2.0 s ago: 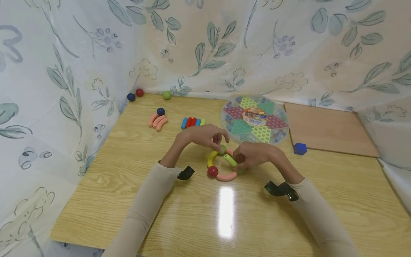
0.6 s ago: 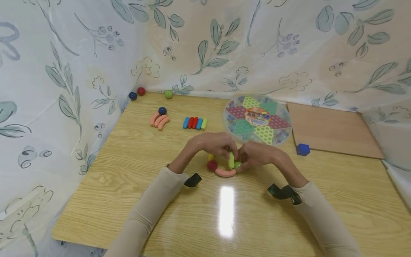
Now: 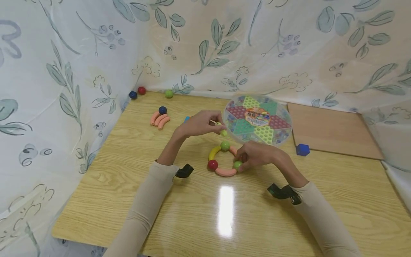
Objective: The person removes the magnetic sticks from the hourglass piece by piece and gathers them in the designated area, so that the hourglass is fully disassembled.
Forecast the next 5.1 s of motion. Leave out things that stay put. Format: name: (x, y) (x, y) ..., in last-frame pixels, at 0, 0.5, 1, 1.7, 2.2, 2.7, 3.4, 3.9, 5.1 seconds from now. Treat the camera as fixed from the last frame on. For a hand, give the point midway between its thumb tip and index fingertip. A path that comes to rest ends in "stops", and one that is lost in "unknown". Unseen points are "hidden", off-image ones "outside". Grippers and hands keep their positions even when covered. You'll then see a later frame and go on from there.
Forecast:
light green straight magnetic stick: (222, 130) (193, 111) hidden hidden (208, 124) stops
green magnetic ball: (225, 146) (225, 146) (225, 146) (225, 146) (219, 151) (218, 154) (219, 154) (218, 153) (210, 140)
green magnetic ball: (238, 166) (238, 165) (238, 165) (238, 165) (243, 156) (242, 149) stops
pink curved magnetic stick: (226, 173) (226, 173) (226, 173) (226, 173) (241, 170) (245, 164) stops
red magnetic ball: (213, 165) (213, 165) (213, 165) (213, 165) (228, 175) (236, 171) stops
yellow curved magnetic stick: (214, 152) (214, 152) (214, 152) (214, 152) (217, 166) (222, 165) (223, 166) (221, 166) (220, 166)
left hand: (224, 128) (201, 111) (216, 120) (213, 123) (226, 146) (223, 155) (223, 156) (221, 157) (213, 142)
right hand: (238, 167) (238, 167) (239, 167) (239, 167) (242, 159) (237, 151) stops

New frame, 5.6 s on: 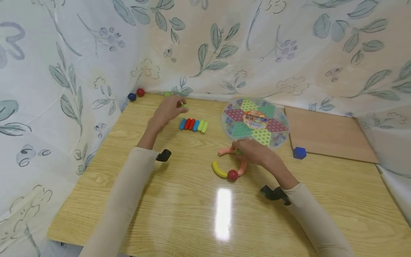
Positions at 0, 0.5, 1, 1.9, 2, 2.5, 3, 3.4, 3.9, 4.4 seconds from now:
pink curved magnetic stick: (226, 151) (226, 151) (225, 151) (227, 152) (227, 152) (218, 139) (178, 120) (171, 126) (170, 127) (168, 129)
green magnetic ball: (239, 151) (239, 152) (240, 153) (239, 153) (239, 153) (240, 152) (240, 154) (237, 153) (236, 155) (230, 157)
pink curved magnetic stick: (243, 168) (243, 167) (242, 167) (246, 167) (246, 167) (247, 165) (247, 169) (246, 167) (247, 169) (239, 160)
red magnetic ball: (232, 175) (232, 175) (231, 175) (241, 176) (241, 177) (241, 176) (242, 178) (242, 177) (245, 179) (248, 175)
yellow curved magnetic stick: (218, 170) (218, 170) (218, 171) (226, 177) (226, 178) (226, 176) (226, 179) (228, 180) (232, 184) (239, 187)
left hand: (188, 108) (185, 105) (222, 146) (229, 155) (229, 154) (218, 142) (179, 122) (171, 128) (171, 126) (229, 155)

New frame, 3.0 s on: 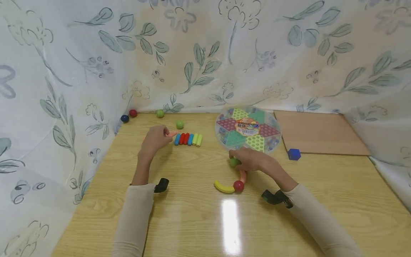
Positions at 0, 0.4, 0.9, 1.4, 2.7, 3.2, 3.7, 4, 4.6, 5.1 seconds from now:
pink curved magnetic stick: (171, 135) (165, 142) (164, 142) (160, 144) stops
green magnetic ball: (234, 162) (230, 161) (230, 164) (224, 166) (220, 165) (203, 149) (171, 125) (165, 122) (166, 124) (163, 127)
pink curved magnetic stick: (243, 176) (242, 174) (243, 176) (234, 167) (232, 167) (232, 167) (233, 167) (231, 166) (231, 166) (226, 169)
red magnetic ball: (239, 186) (239, 184) (242, 186) (244, 182) (245, 180) (246, 179) (247, 179) (247, 178) (242, 172) (239, 168)
yellow curved magnetic stick: (223, 188) (225, 189) (229, 193) (236, 195) (240, 193) (240, 192) (241, 192) (242, 191) (242, 188) (248, 184)
left hand: (172, 137) (165, 143) (165, 142) (223, 164) (225, 169) (213, 154) (175, 125) (166, 121) (168, 120) (221, 155)

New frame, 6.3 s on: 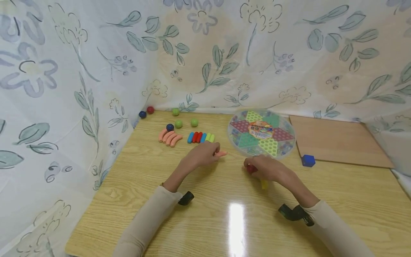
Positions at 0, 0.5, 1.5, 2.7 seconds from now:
pink curved magnetic stick: (219, 154) (183, 138) (178, 144) (178, 144)
red magnetic ball: (251, 168) (251, 169) (246, 170) (223, 145)
yellow curved magnetic stick: (264, 183) (264, 183) (261, 180) (199, 146)
left hand: (221, 157) (184, 141) (209, 150) (204, 153)
right hand: (250, 173) (250, 173) (246, 170) (220, 149)

